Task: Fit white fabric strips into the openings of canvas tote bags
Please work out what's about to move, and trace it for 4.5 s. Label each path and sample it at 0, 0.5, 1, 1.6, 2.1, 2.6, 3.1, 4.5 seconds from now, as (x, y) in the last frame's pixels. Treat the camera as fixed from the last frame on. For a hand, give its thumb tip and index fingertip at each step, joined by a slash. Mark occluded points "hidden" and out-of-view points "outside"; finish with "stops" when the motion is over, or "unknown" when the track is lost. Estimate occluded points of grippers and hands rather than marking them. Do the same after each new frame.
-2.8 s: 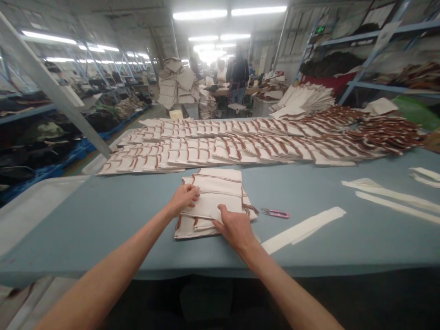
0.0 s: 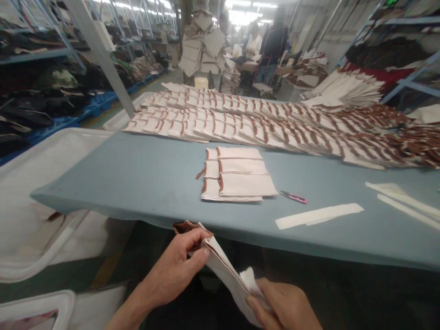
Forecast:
cream canvas tote bag with brown lining: (225, 273) (238, 287) (241, 289) (230, 296) (211, 308) (207, 304) (204, 307) (191, 281)
white fabric strip: (250, 281) (245, 250) (243, 245) (240, 248) (225, 245) (214, 237) (222, 266) (216, 269)
left hand: (210, 249)/(213, 257) (220, 261)/(228, 272) (227, 258)/(231, 274) (221, 259)/(225, 275) (215, 274)/(211, 296) (205, 242)/(192, 268) (206, 249)/(200, 277) (187, 239)/(211, 260)
right hand: (255, 288)/(263, 308) (221, 266)/(234, 255) (228, 251)/(230, 254) (224, 255)/(232, 260) (214, 261)/(228, 265) (199, 242)/(210, 249) (204, 276)/(204, 258) (213, 261)/(214, 273)

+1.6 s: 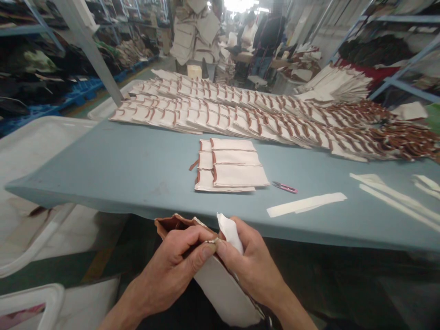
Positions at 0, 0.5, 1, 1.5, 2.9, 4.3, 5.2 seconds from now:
cream canvas tote bag with brown lining: (220, 277) (201, 289) (197, 286) (195, 289) (182, 266) (191, 276) (194, 274)
white fabric strip: (230, 233) (216, 230) (205, 224) (213, 251) (207, 253) (199, 244) (201, 245)
left hand: (212, 243)/(216, 258) (206, 258)/(202, 278) (196, 228)/(183, 254) (197, 235)/(192, 262) (178, 226)/(202, 247) (195, 243)/(208, 250) (196, 239)/(201, 256)
right hand: (215, 240)/(223, 245) (204, 245)/(219, 249) (189, 228)/(201, 235) (195, 261)/(195, 245) (204, 246)/(205, 259) (203, 245)/(203, 253) (206, 241)/(207, 249)

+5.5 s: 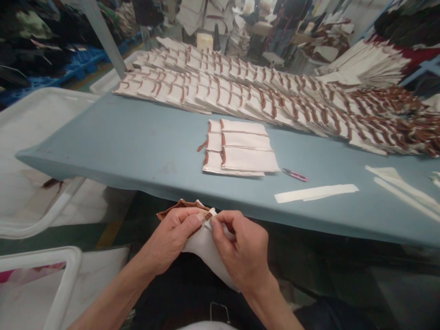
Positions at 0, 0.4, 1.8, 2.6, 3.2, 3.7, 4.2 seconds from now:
cream canvas tote bag with brown lining: (204, 246) (205, 247) (212, 241) (218, 243) (221, 249) (207, 240) (210, 252)
white fabric strip: (211, 221) (211, 222) (214, 222) (215, 228) (214, 230) (218, 234) (208, 251)
left hand: (208, 214)/(213, 230) (208, 215)/(215, 230) (209, 226)/(219, 230) (209, 224)/(215, 231) (214, 210)/(207, 226) (218, 205)/(216, 217) (208, 195)/(202, 209)
right hand: (217, 218)/(215, 225) (216, 218)/(216, 224) (219, 221)/(220, 222) (212, 215)/(218, 220) (212, 207)/(214, 215) (214, 247)/(218, 273) (287, 274)/(273, 260)

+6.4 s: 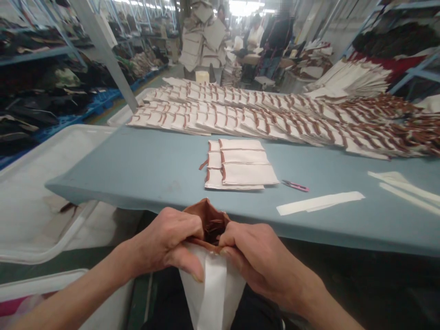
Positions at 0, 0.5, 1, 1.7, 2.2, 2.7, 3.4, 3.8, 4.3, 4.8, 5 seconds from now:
cream canvas tote bag with brown lining: (206, 275) (217, 282) (213, 269) (259, 276) (244, 271) (228, 277) (221, 286) (224, 288) (223, 286) (215, 289) (213, 288)
white fabric strip: (213, 293) (225, 303) (173, 272) (198, 288) (193, 267) hidden hidden hidden hidden hidden hidden
left hand: (202, 273)/(187, 250) (231, 264)/(200, 265) (172, 215)/(146, 238) (238, 227)/(251, 237) (234, 224)/(239, 236) (233, 238)/(230, 248) (218, 242)/(223, 256) (218, 239)/(216, 254) (223, 245)/(217, 260) (223, 258)/(215, 263) (219, 254)/(213, 261)
right hand: (223, 246)/(223, 257) (238, 246)/(240, 260) (254, 241)/(262, 249) (293, 236)/(290, 232) (261, 224)/(264, 227) (240, 241)/(247, 238) (235, 239)/(239, 246) (237, 239)/(238, 247) (231, 244)/(241, 251) (227, 250)/(237, 257) (231, 249)/(236, 258)

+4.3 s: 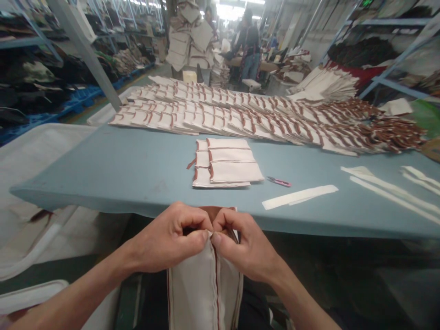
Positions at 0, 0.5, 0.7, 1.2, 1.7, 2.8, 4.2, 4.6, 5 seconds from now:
cream canvas tote bag with brown lining: (205, 278) (197, 282) (195, 281) (196, 278) (197, 278) (202, 273) (190, 272) (220, 265) (223, 263)
left hand: (205, 239)/(199, 253) (205, 251)/(197, 257) (202, 248)/(196, 255) (192, 244)/(190, 253) (193, 231)/(198, 247) (204, 235)/(192, 249) (161, 234)/(129, 246) (200, 235)/(208, 235) (208, 226)/(210, 235)
right hand: (213, 237)/(223, 243) (209, 244)/(219, 249) (214, 242)/(218, 250) (211, 244)/(216, 249) (212, 241)/(217, 245) (218, 241)/(214, 247) (234, 244)/(234, 253) (228, 238)/(236, 239) (233, 228)/(239, 231)

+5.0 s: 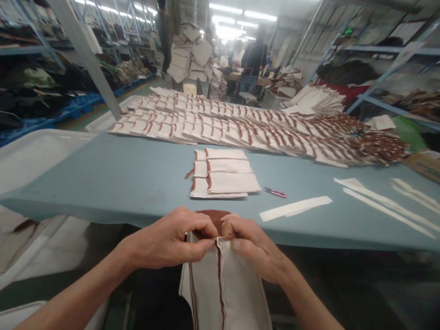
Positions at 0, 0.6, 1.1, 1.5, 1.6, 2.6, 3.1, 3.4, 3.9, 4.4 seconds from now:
cream canvas tote bag with brown lining: (222, 282) (229, 282) (224, 284) (219, 286) (218, 287) (211, 300) (205, 303) (206, 303) (217, 301) (221, 298)
left hand: (207, 241)/(210, 251) (221, 241)/(209, 258) (227, 254)/(212, 262) (215, 259)/(208, 268) (214, 256)/(209, 267) (208, 263)/(191, 272) (200, 266)/(184, 270) (192, 251)/(191, 266) (192, 256)/(193, 275) (196, 257)/(203, 265)
right hand: (233, 244)/(238, 248) (227, 254)/(234, 250) (228, 250)/(238, 256) (224, 251)/(226, 255) (225, 248)/(227, 256) (202, 270)/(216, 267) (200, 267)/(210, 267) (210, 257)/(212, 262) (214, 263)/(221, 264) (216, 259)/(217, 266)

